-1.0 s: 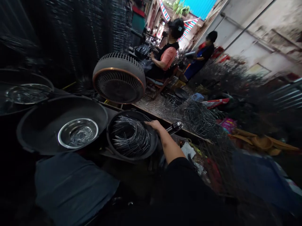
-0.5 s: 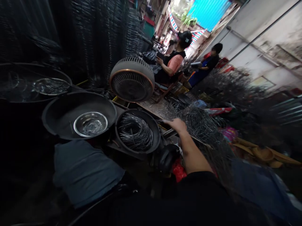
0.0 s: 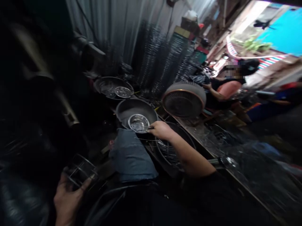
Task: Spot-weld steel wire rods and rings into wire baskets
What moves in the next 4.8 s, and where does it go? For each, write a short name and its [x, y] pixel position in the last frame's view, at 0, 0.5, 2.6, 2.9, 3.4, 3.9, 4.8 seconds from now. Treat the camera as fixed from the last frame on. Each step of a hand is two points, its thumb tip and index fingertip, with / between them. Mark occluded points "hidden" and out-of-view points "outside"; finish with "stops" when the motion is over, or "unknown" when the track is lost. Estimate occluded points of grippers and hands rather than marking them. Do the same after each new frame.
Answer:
round wire basket frame: [81, 172] [64, 155] [62, 137] [63, 136] [63, 136] [62, 133] [61, 132]
bunch of curved steel wire rods: [146, 131] [128, 107] [89, 117] [86, 117] [84, 116] [84, 115] [83, 113]
left hand: [87, 174]/[65, 169] [74, 163]/[41, 151] [71, 142]/[38, 129] [71, 142]/[38, 128] [71, 142]/[39, 128] [70, 140]/[39, 126] [69, 138]/[38, 123]
right hand: [148, 131]/[148, 131] [133, 104]/[138, 105] [98, 110]/[102, 111] [96, 110]/[100, 112] [94, 109]/[97, 110] [93, 107]/[97, 108] [91, 106]/[95, 107]

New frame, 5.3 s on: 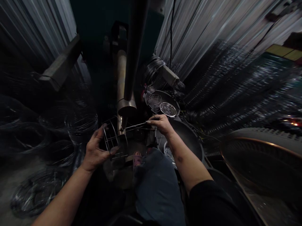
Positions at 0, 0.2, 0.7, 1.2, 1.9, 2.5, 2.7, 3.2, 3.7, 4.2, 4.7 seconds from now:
right hand: [146, 122]/[147, 122] [146, 122]/[147, 123] [160, 124]/[159, 121] [146, 132]/[143, 131] [136, 130]/[135, 130] [135, 130]/[135, 130] [135, 129]/[135, 129] [135, 126]/[135, 127] [136, 125]/[136, 125] [147, 122]/[147, 121] [147, 122]/[148, 122]

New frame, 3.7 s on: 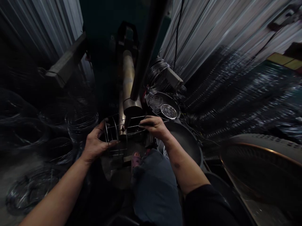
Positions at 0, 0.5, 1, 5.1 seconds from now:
round wire basket frame: [116, 134] [116, 134] [116, 135] [114, 166]
bunch of curved steel wire rods: [134, 126] [138, 125] [138, 125] [141, 146]
left hand: [119, 140]/[106, 120] [118, 140]/[107, 121] [120, 141]/[107, 121] [113, 181]/[99, 156]
right hand: [138, 126]/[138, 126] [149, 123]/[149, 122] [149, 123]/[150, 123] [129, 145]/[131, 145]

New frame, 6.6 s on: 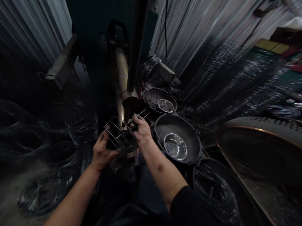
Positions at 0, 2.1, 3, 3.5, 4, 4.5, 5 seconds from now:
round wire basket frame: [118, 135] [117, 134] [116, 132] [116, 131] [117, 132] [115, 172] [114, 180]
bunch of curved steel wire rods: [139, 117] [138, 115] [137, 116] [136, 113] [136, 111] [133, 143] [128, 149]
right hand: [131, 114]/[135, 117] [134, 116]/[138, 119] [133, 113]/[136, 116] [133, 111]/[136, 114] [131, 110]/[135, 114] [125, 148]/[132, 151] [132, 166]/[128, 156]

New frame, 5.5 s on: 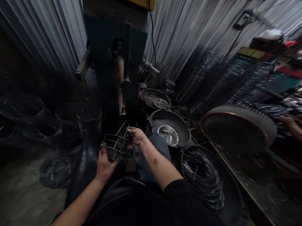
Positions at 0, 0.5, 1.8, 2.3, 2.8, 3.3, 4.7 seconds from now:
round wire basket frame: [116, 146] [124, 158] [124, 164] [127, 162] [124, 161] [129, 162] [129, 161]
bunch of curved steel wire rods: [125, 129] [127, 134] [125, 133] [128, 140] [116, 135] [121, 138] [136, 131]
left hand: [120, 156]/[107, 143] [119, 176]/[120, 166] [122, 140]/[120, 136] [122, 147]/[122, 144] [101, 153]/[99, 147] [111, 135]/[110, 129] [132, 139]/[130, 136]
right hand: [127, 131]/[127, 130] [131, 147]/[130, 143] [114, 166]/[111, 166] [135, 144]/[134, 127] [136, 151]/[132, 137] [136, 154]/[133, 148] [146, 133]/[145, 130]

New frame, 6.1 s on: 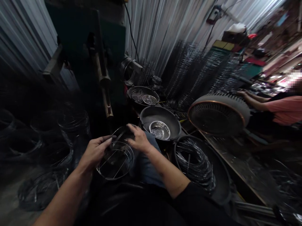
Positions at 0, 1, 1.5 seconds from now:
bunch of curved steel wire rods: [120, 131] [112, 117] [109, 113]
left hand: [117, 138]/[116, 137] [106, 119]/[107, 119] [105, 115]/[108, 116]
right hand: [127, 139]/[125, 124] [117, 118]/[114, 118] [113, 115]/[110, 114]

